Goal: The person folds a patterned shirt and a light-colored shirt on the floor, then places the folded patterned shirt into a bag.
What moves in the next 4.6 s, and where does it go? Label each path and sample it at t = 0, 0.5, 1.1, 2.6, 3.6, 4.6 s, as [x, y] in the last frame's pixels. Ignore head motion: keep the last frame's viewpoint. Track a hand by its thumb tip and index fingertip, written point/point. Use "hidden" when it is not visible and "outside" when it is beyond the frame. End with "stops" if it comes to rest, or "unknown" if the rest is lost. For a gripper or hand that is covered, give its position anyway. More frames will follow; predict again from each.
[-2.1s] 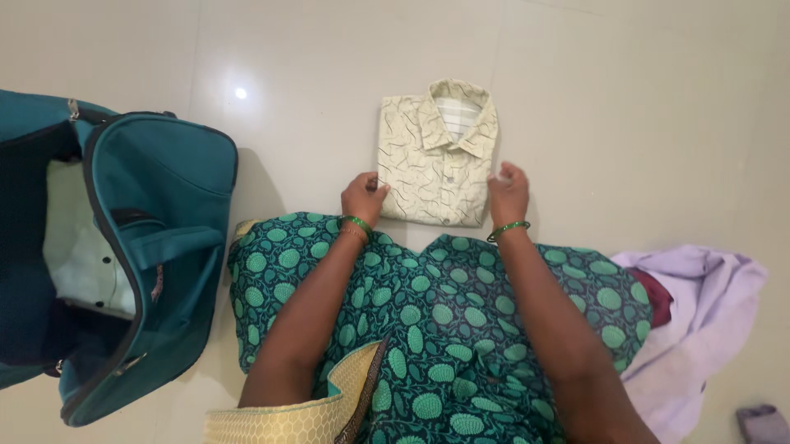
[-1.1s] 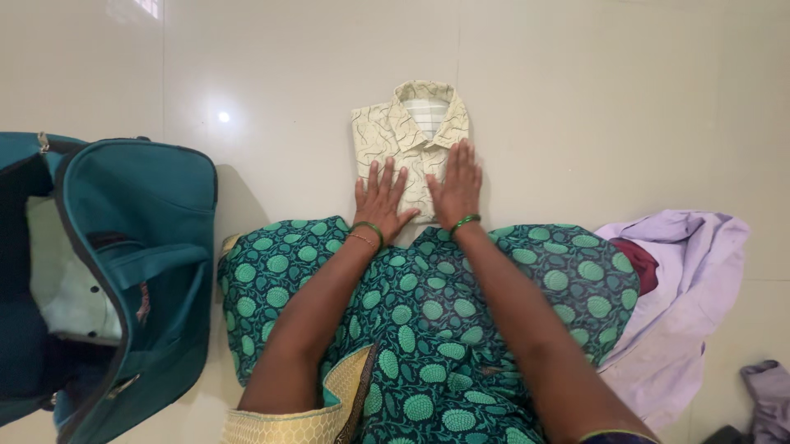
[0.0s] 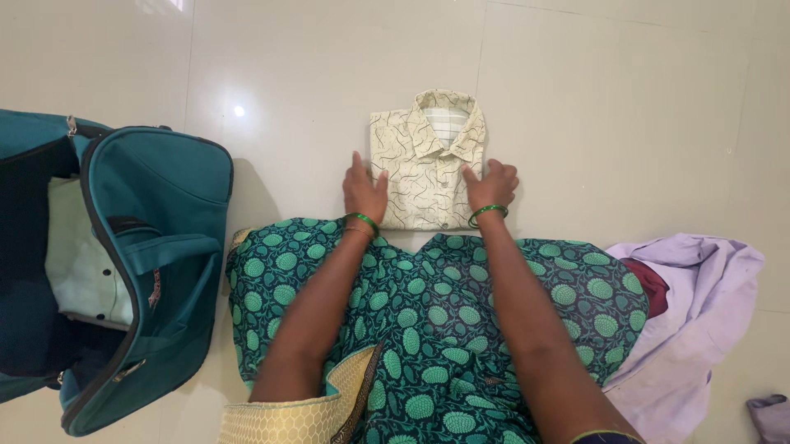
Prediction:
cream patterned shirt: [427, 164] [426, 168] [425, 167] [121, 225] [104, 255] [121, 250]
left hand: [385, 174]/[353, 154] [398, 175]/[388, 169] [401, 174]/[396, 161] [116, 258]/[111, 238] [203, 278]/[140, 224] [108, 248]/[79, 206]
right hand: [465, 170]/[492, 162] [454, 179]/[461, 173] [443, 176]/[455, 140] [385, 322]/[372, 301] [390, 332]/[372, 309] [479, 286]/[471, 269]

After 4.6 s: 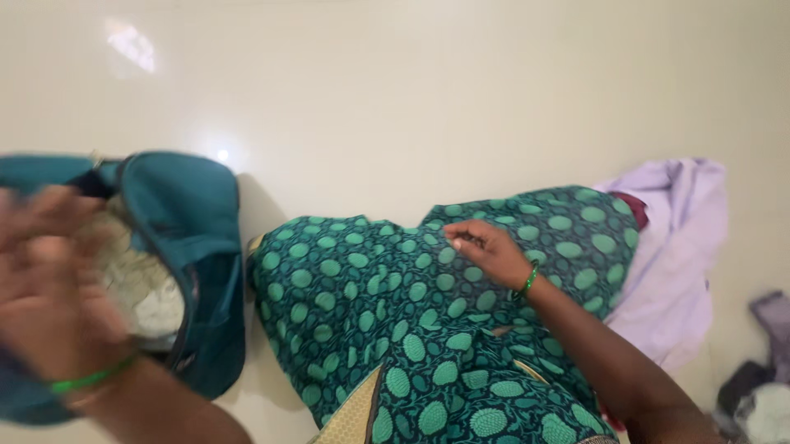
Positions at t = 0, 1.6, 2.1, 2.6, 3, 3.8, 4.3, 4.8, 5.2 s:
lavender shirt: [673, 253] hidden outside [436, 133] [428, 118] [425, 119] [423, 118] [437, 120] [443, 118]
left hand: [99, 231]/[69, 199] [398, 213]/[377, 172] [392, 217]/[377, 174] [389, 219]/[361, 195] [349, 187]/[338, 183] [347, 201]/[354, 194] [358, 195]/[363, 190] [402, 226]/[396, 215] [370, 215]/[368, 208]

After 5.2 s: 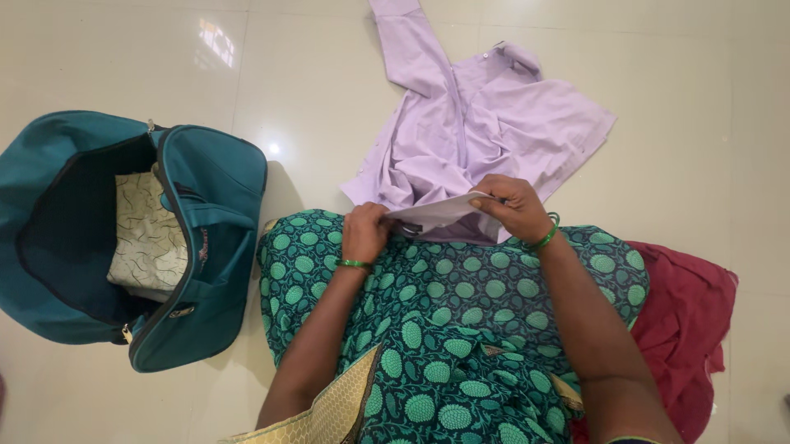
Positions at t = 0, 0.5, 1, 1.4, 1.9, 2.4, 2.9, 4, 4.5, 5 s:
lavender shirt: [469, 138] [483, 153] [429, 191] [423, 190] [414, 196] [384, 193] [389, 191] [398, 121] [394, 163] [394, 163]
left hand: [386, 218]/[386, 212] [376, 188]/[375, 183] [196, 99]/[176, 60] [288, 103]/[274, 109] [316, 193]/[302, 160] [416, 223]/[409, 189] [431, 247]/[413, 202] [306, 61]/[303, 66] [417, 239]/[417, 232] [423, 239]/[419, 232]
right hand: [475, 203]/[472, 199] [565, 219]/[568, 221] [767, 87]/[771, 111] [645, 121]/[655, 132] [534, 169]/[534, 147] [466, 225]/[469, 211] [446, 240]/[447, 227] [692, 74]/[688, 58] [433, 245]/[432, 235] [431, 241]/[431, 242]

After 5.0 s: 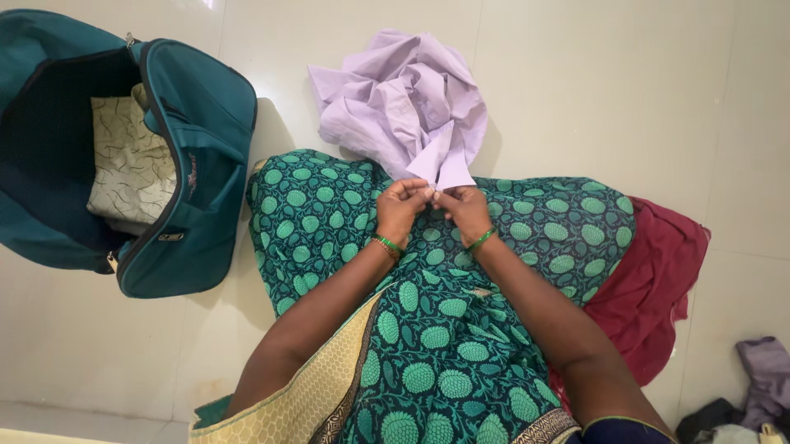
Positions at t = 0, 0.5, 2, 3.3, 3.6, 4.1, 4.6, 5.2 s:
left hand: [429, 191]/[425, 185] [426, 192]/[423, 189] [424, 196]/[426, 194] [416, 187]/[422, 192] [416, 189]/[422, 196] [410, 182]/[415, 184] [420, 150]/[424, 142] [425, 179]/[422, 171]
right hand: [437, 195]/[436, 196] [435, 195]/[435, 194] [428, 200]/[433, 189] [424, 196]/[431, 192] [423, 196]/[429, 193] [427, 190]/[426, 184] [446, 178]/[446, 175] [445, 180]/[444, 174]

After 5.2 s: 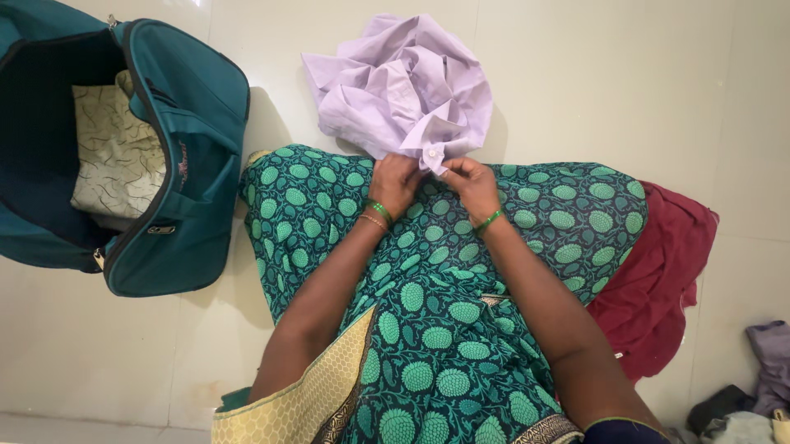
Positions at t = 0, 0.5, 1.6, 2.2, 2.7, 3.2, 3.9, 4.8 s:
lavender shirt: [406, 89] [412, 104] [399, 126] [401, 116] [397, 116] stops
left hand: [424, 172]/[421, 164] [380, 116]/[377, 94] [393, 217]/[390, 211] [417, 201]/[413, 193] [417, 202]/[416, 195] [385, 180]/[386, 176] [406, 193]/[405, 187] [417, 200]/[421, 201]
right hand: [443, 172]/[443, 167] [466, 147]/[465, 139] [435, 229]/[435, 219] [426, 201]/[430, 197] [425, 200]/[423, 195] [436, 193]/[433, 185] [430, 195]/[425, 191] [427, 200]/[431, 193]

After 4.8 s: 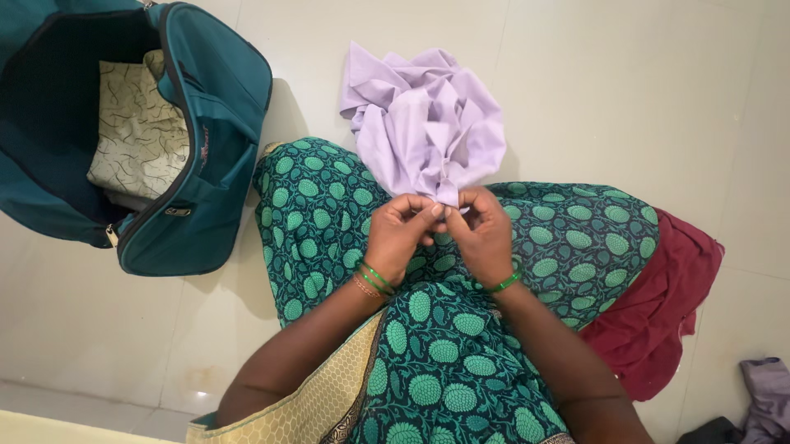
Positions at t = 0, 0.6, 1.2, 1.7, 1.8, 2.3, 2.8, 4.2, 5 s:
lavender shirt: [426, 123] [423, 123] [424, 125] [427, 122] [427, 122] [431, 125] [434, 122] [464, 106] [466, 173]
left hand: [439, 209]/[442, 210] [438, 209]/[439, 211] [438, 211]/[435, 213] [445, 214]/[445, 213] [452, 221]/[444, 215] [440, 208]/[443, 216] [441, 210]/[445, 214] [422, 26]/[423, 32] [427, 138]/[428, 143]
right hand: [449, 210]/[454, 204] [454, 209]/[448, 206] [453, 220]/[449, 212] [451, 216]/[454, 212] [452, 214]/[456, 209] [449, 216]/[455, 207] [452, 215]/[454, 208] [563, 120]/[564, 114] [512, 254]/[512, 242]

